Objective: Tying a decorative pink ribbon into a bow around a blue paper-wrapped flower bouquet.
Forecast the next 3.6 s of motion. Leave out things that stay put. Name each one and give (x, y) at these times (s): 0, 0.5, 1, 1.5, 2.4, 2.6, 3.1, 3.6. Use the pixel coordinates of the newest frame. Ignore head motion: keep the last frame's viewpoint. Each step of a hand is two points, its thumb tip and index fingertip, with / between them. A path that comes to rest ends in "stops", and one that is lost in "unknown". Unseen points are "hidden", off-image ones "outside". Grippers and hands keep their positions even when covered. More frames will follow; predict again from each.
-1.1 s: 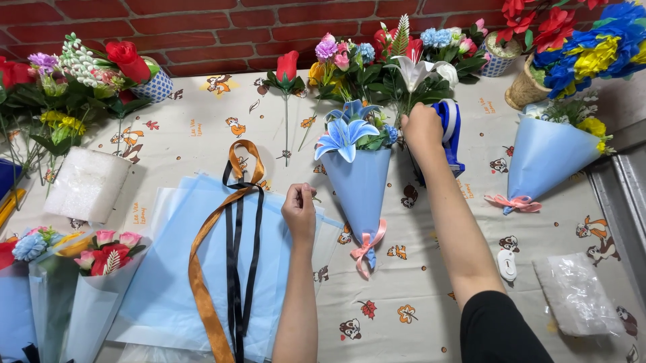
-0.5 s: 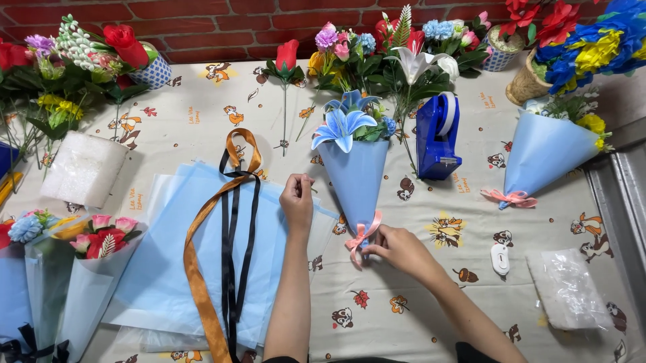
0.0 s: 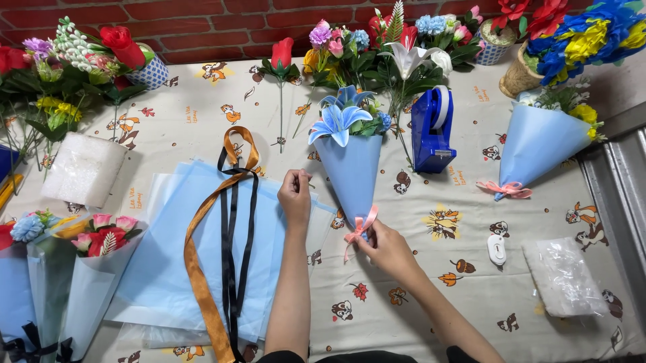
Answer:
left hand: (302, 171)/(309, 180) (309, 159)/(315, 162) (331, 140)/(322, 124) (336, 143)/(333, 125) (336, 135)/(334, 130) (339, 138)/(335, 133) (343, 132)/(344, 128) (329, 151)/(331, 150)
right hand: (351, 239)/(366, 240) (364, 229)/(367, 228) (362, 232)/(368, 228) (363, 231)/(370, 230) (360, 235)/(366, 230) (361, 235)/(368, 231) (360, 236)/(368, 232) (360, 247)/(365, 241)

